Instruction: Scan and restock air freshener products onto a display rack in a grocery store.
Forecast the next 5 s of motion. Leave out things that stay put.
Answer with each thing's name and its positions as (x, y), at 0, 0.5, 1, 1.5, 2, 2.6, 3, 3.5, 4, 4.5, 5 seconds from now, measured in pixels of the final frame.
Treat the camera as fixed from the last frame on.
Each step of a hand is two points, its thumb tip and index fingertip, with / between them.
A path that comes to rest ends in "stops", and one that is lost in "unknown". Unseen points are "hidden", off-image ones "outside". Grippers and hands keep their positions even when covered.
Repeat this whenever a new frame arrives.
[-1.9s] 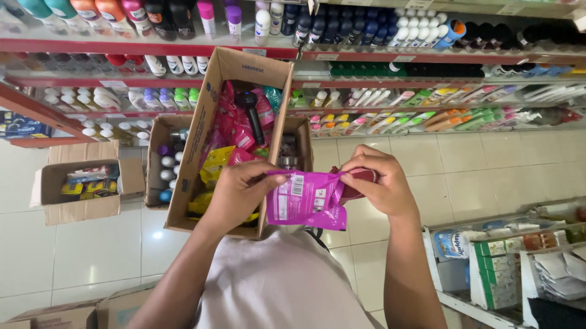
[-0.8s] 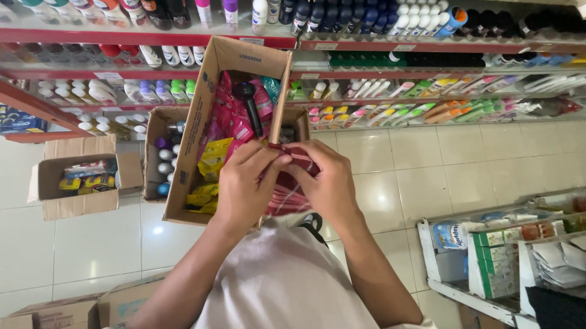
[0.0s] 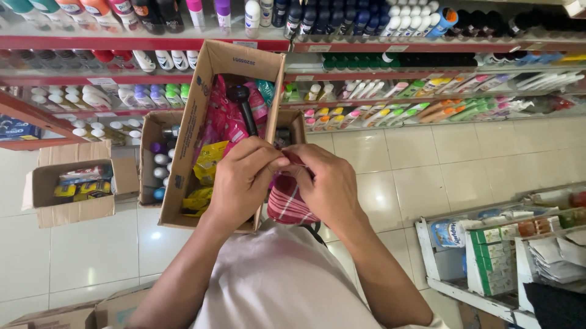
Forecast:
magenta Stella air freshener pouch: hidden (229, 147) (271, 160) (280, 169) (281, 171) (259, 150) (270, 170) (272, 174) (198, 157) (192, 160) (219, 115)
red plaid cloth: (291, 195) (333, 173) (294, 180) (297, 190) (307, 191) (319, 179) (301, 191) (250, 198) (268, 172) (223, 187) (140, 139)
left hand: (284, 162)/(280, 158) (185, 130)/(192, 143) (231, 145)/(238, 156) (279, 160)/(281, 152) (280, 163)/(284, 156) (219, 134)/(221, 137) (232, 149)/(233, 141) (277, 168)/(275, 162) (162, 138)/(164, 138) (132, 138)/(140, 136) (183, 147)/(126, 131)
right hand: (289, 163)/(287, 150) (335, 150)/(331, 143) (296, 153)/(295, 141) (296, 166)/(297, 151) (299, 172)/(302, 159) (359, 155)/(355, 133) (296, 158)/(302, 152) (284, 181)/(281, 153) (286, 152)/(288, 148) (227, 180)/(221, 147) (241, 130)/(233, 125)

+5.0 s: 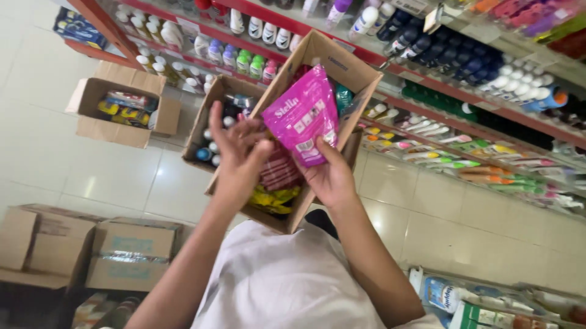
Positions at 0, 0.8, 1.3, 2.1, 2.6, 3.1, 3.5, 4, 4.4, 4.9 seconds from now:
magenta Stella air freshener pouch: (303, 117) (268, 145) (262, 182) (261, 141) (256, 149) (274, 141) (267, 139) (263, 147) (308, 143) (433, 215)
black handheld barcode scanner: (321, 107) (318, 101) (335, 129) (330, 204) (324, 203) (323, 206) (338, 131) (325, 97) (315, 103) (315, 103)
left hand: (268, 144)/(218, 106) (280, 171)/(288, 146) (249, 182)/(259, 165) (256, 162)/(254, 129) (261, 167)/(263, 140) (267, 172)/(269, 140) (261, 165)/(262, 136) (257, 174)/(257, 149) (318, 191)/(327, 179) (420, 191)/(411, 154)
right hand: (320, 141)/(310, 131) (305, 117)/(327, 114) (326, 150)/(326, 135) (326, 231)/(317, 217) (320, 235)/(322, 229) (321, 239)/(323, 234) (325, 143)/(330, 140) (305, 112)/(329, 100) (327, 159)/(322, 131) (461, 202)/(453, 194)

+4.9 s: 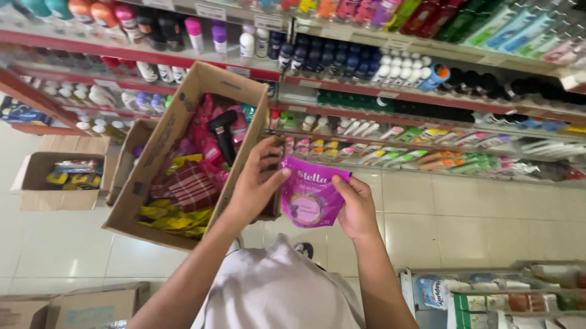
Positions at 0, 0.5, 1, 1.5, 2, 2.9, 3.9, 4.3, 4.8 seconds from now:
magenta Stella air freshener pouch: (312, 194) (391, 183) (444, 158) (438, 158) outside outside outside hidden hidden
left hand: (287, 172)/(273, 142) (385, 168)/(386, 165) (423, 156)/(425, 165) (437, 130)/(444, 106) outside unknown
right hand: (339, 178)/(332, 173) (440, 184)/(447, 170) (432, 193)/(444, 184) (516, 106)/(524, 92) unknown

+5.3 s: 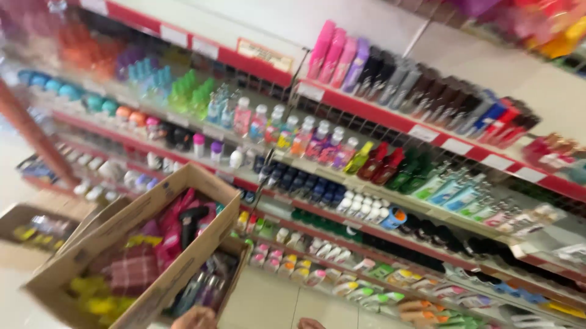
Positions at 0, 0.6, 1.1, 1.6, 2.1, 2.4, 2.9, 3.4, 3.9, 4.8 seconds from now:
red plaid cloth: (134, 269) (134, 269) (134, 269) (134, 269) (134, 269) (134, 269) (134, 269) (134, 269) (134, 269) (160, 213)
purple Stella air freshener pouch: hidden hidden (163, 223) (147, 212) (118, 244) (152, 236) (152, 254) (126, 258) (102, 248) (55, 209)
left hand: (212, 300)/(215, 298) (140, 253)/(142, 245) (143, 235)/(148, 233) (136, 197)/(137, 195) (120, 210)/(130, 213) (109, 231)/(119, 244) (132, 253)/(130, 267) (108, 247)/(118, 254) (76, 234)/(99, 237) (29, 209)/(62, 208)
right hand: (296, 320)/(292, 318) (177, 243)/(175, 239) (168, 222)/(166, 218) (175, 211)/(174, 210) (145, 267)/(136, 275) (163, 250)/(151, 268) (170, 259)/(163, 280) (158, 261)/(151, 276) (144, 251)/(133, 261) (159, 226)/(169, 212)

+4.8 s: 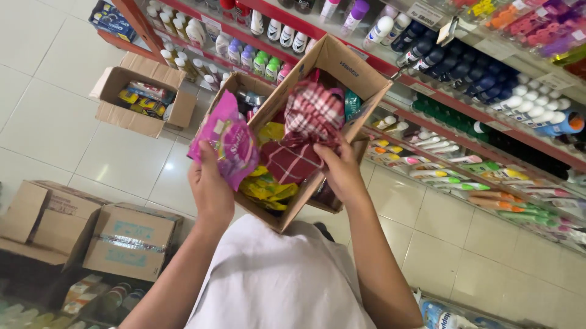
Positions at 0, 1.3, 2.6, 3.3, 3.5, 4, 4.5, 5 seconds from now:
red plaid cloth: (306, 128) outside outside outside outside outside outside outside
purple Stella air freshener pouch: (225, 142) (479, 246) (575, 280) (585, 291) outside (538, 263) outside (526, 270)
left hand: (204, 144)/(229, 138) (483, 260)/(487, 245) (576, 318)/(582, 282) outside outside (539, 284)/(545, 274) outside (521, 252)/(530, 220)
right hand: (317, 149)/(319, 129) outside/(568, 266) outside outside outside outside outside outside

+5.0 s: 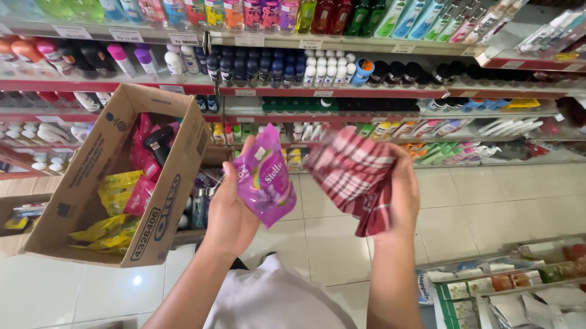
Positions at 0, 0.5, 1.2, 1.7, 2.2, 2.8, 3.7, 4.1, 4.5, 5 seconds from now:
red plaid cloth: (355, 175) (335, 202) (310, 199) (320, 174) (289, 170) (283, 163) (291, 182) (279, 197) stops
purple Stella air freshener pouch: (265, 176) (306, 183) (298, 160) (295, 177) (253, 168) (253, 177) (235, 189) (222, 178) (216, 177) (221, 177)
left hand: (224, 161)/(252, 139) (310, 207)/(325, 169) (283, 187)/(305, 192) (278, 196)/(286, 183) (213, 155)/(238, 124) (217, 171)/(231, 139) (178, 178)/(200, 141) (195, 184)/(188, 158) (228, 191)/(221, 174) (249, 201)/(234, 181)
right hand: (404, 160)/(385, 147) (320, 190)/(342, 172) (309, 169)/(334, 153) (307, 163)/(331, 148) (278, 162)/(293, 146) (283, 159)/(298, 146) (291, 181)/(297, 175) (275, 196)/(292, 171) (266, 191)/(285, 173) (266, 190)/(281, 166)

